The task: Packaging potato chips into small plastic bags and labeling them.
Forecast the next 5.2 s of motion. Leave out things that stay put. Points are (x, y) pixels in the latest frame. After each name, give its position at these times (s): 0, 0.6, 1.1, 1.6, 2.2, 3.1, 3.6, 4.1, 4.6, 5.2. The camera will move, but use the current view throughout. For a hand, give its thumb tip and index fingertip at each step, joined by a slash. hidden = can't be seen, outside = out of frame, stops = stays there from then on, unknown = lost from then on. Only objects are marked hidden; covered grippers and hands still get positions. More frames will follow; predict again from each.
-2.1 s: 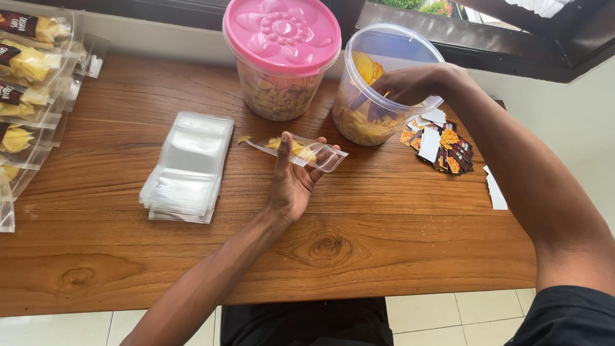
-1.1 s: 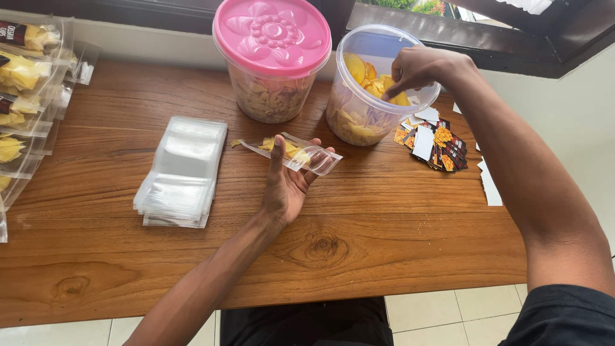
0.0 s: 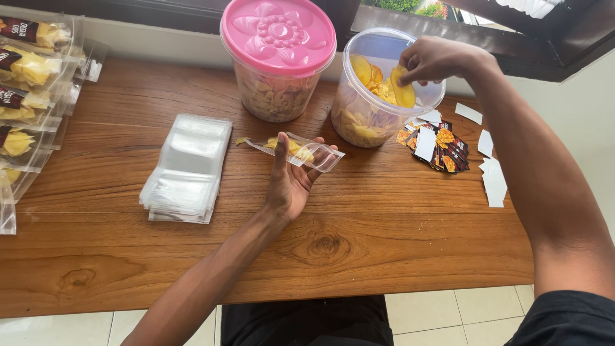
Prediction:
small clear plastic bag of chips: (298, 150) (295, 150) (292, 153) (295, 153) (297, 157) (302, 159) (302, 154) (316, 146) (299, 137) (300, 138)
long yellow potato chip: (403, 87) (382, 114) (317, 158) (313, 157) (305, 161) hidden hidden hidden hidden hidden
left hand: (281, 137)/(315, 140) (279, 135)/(310, 134) (289, 136)/(305, 132) (298, 142)/(308, 137) (285, 141)/(314, 137) (289, 145)/(331, 150) (295, 146)/(332, 155) (317, 150)/(335, 140) (299, 138)/(309, 134) (298, 138)/(306, 126)
right hand: (399, 85)/(405, 84) (393, 111)/(397, 102) (334, 162)/(326, 155) (328, 178)/(325, 152) (329, 193)/(315, 172) (325, 202)/(314, 180) (326, 194)/(306, 173) (337, 169)/(327, 171) (390, 67)/(391, 66) (380, 99)/(382, 89)

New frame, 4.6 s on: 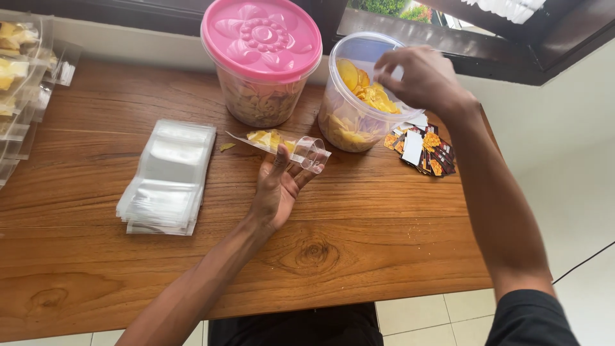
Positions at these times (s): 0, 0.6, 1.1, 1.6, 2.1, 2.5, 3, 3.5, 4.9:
small bunch of yellow potato chips: hidden hidden hidden hidden (389, 85) (390, 83) (381, 106) (344, 143) (312, 150)
left hand: (283, 149)/(293, 143) (282, 148)/(291, 135) (280, 146)/(291, 133) (276, 151)/(283, 157) (274, 148)/(294, 144) (276, 148)/(299, 142) (280, 152)/(295, 134) (282, 149)/(294, 134) (272, 145)/(300, 139)
right hand: (375, 75)/(376, 73) (366, 105)/(367, 95) (382, 107)/(373, 99) (388, 112)/(390, 107) (392, 82)/(396, 77) (392, 78)/(400, 74) (394, 99)/(399, 91) (360, 144)/(363, 144) (328, 152)/(323, 153)

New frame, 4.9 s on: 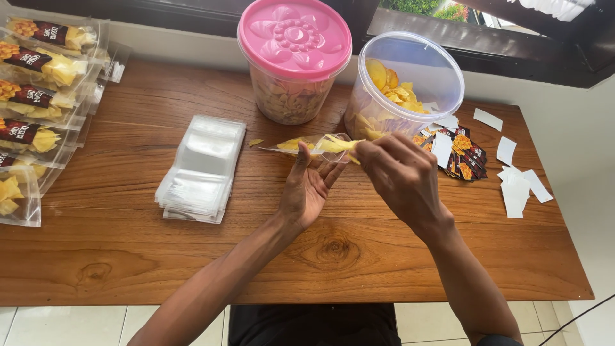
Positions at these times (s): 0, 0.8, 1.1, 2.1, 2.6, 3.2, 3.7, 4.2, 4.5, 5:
small clear plastic bag of chips: (307, 147) (309, 148) (312, 149) (317, 150) (320, 152) (325, 155) (317, 164) (319, 164) (318, 165) (323, 167)
small bunch of yellow potato chips: (339, 146) (340, 154) (343, 155) (326, 153) (333, 157) (339, 164) (329, 171) (331, 172) stops
left hand: (300, 141)/(327, 137) (295, 141)/(323, 136) (299, 145)/(326, 137) (307, 149)/(339, 137) (313, 155)/(351, 142) (324, 157)/(346, 144) (320, 150)/(332, 153) (320, 147)/(338, 152) (316, 150)/(337, 153) (314, 148)/(340, 156)
right hand: (355, 148)/(350, 149) (358, 146)/(358, 144) (373, 153)/(371, 156) (353, 179)/(338, 164) (355, 172)/(349, 171) (363, 175)/(352, 169) (359, 188)/(351, 185) (361, 189)/(351, 180) (358, 188)/(348, 189) (354, 195)/(345, 185)

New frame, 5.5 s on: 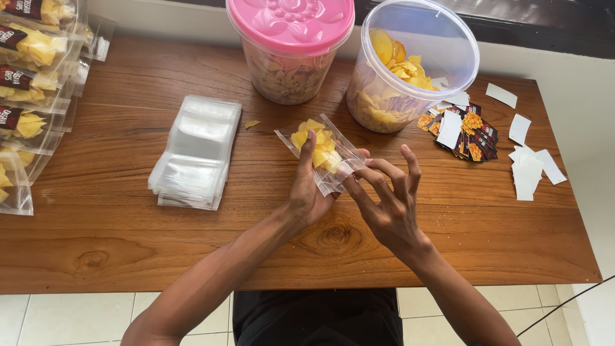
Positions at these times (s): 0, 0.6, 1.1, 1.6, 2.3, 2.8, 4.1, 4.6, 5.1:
small clear plastic bag of chips: (320, 152) (330, 147) (308, 136) stops
left hand: (311, 138)/(338, 147) (336, 151)/(354, 135) (306, 130)/(326, 124) (300, 128)/(322, 122) (304, 125)/(324, 121) (301, 125)/(319, 119) (301, 125)/(314, 119) (302, 129)/(319, 121) (300, 127)/(325, 122)
right hand: (357, 180)/(342, 175) (365, 173)/(355, 166) (420, 79)/(424, 71) (420, 82)/(426, 83) (424, 103)/(421, 73) (419, 100)/(422, 76) (426, 99)/(428, 86) (428, 88)/(430, 83) (433, 76)/(443, 74)

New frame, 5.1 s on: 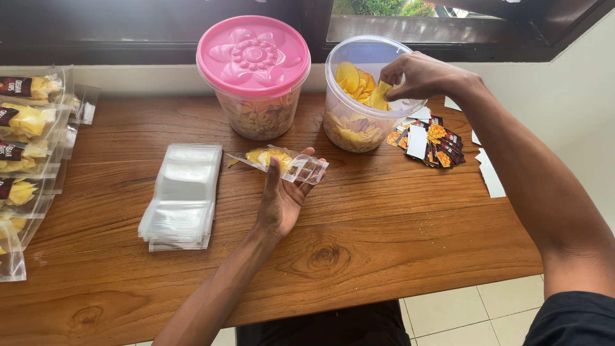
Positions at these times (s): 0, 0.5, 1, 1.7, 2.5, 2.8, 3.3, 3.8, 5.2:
curved yellow potato chip: (381, 95) (384, 59) (325, 172) (303, 176) (297, 177) (299, 179) (290, 175) hidden hidden
left hand: (274, 159)/(297, 151) (270, 158)/(298, 149) (288, 161)/(303, 145) (288, 161)/(311, 153) (281, 164)/(304, 155) (286, 165)/(309, 155) (277, 157)/(294, 155) (251, 153)/(283, 155) (247, 154)/(278, 156)
right hand: (388, 99)/(396, 96) (387, 68)/(396, 60) (331, 174)/(327, 169) (330, 181)/(315, 179) (326, 198)/(307, 187) (325, 201)/(308, 188) (355, 155)/(350, 161) (382, 115)/(383, 102) (363, 130)/(367, 122)

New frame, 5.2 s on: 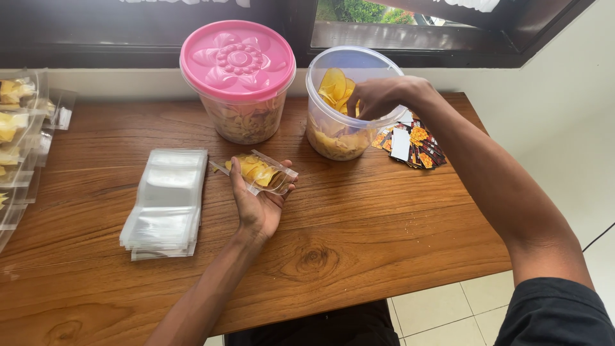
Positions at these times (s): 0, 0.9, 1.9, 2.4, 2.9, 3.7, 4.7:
small clear plastic bag of chips: (258, 173) (258, 170) (269, 168) (264, 169) (268, 170) (266, 168) (306, 167)
small yellow potato chip piece: hidden hidden (310, 177) (293, 189) (297, 185) hidden hidden
left hand: (233, 158)/(265, 160) (228, 160)/(265, 156) (257, 156)/(282, 148) (274, 167)/(291, 150) (279, 173)/(300, 153) (281, 172)/(309, 159) (289, 165)/(314, 225)
right hand: (348, 133)/(352, 125) (351, 116)/(354, 112) (322, 176)/(316, 179) (308, 190)/(301, 188) (308, 191)/(304, 192) (306, 186)/(297, 184) (330, 169)/(329, 169)

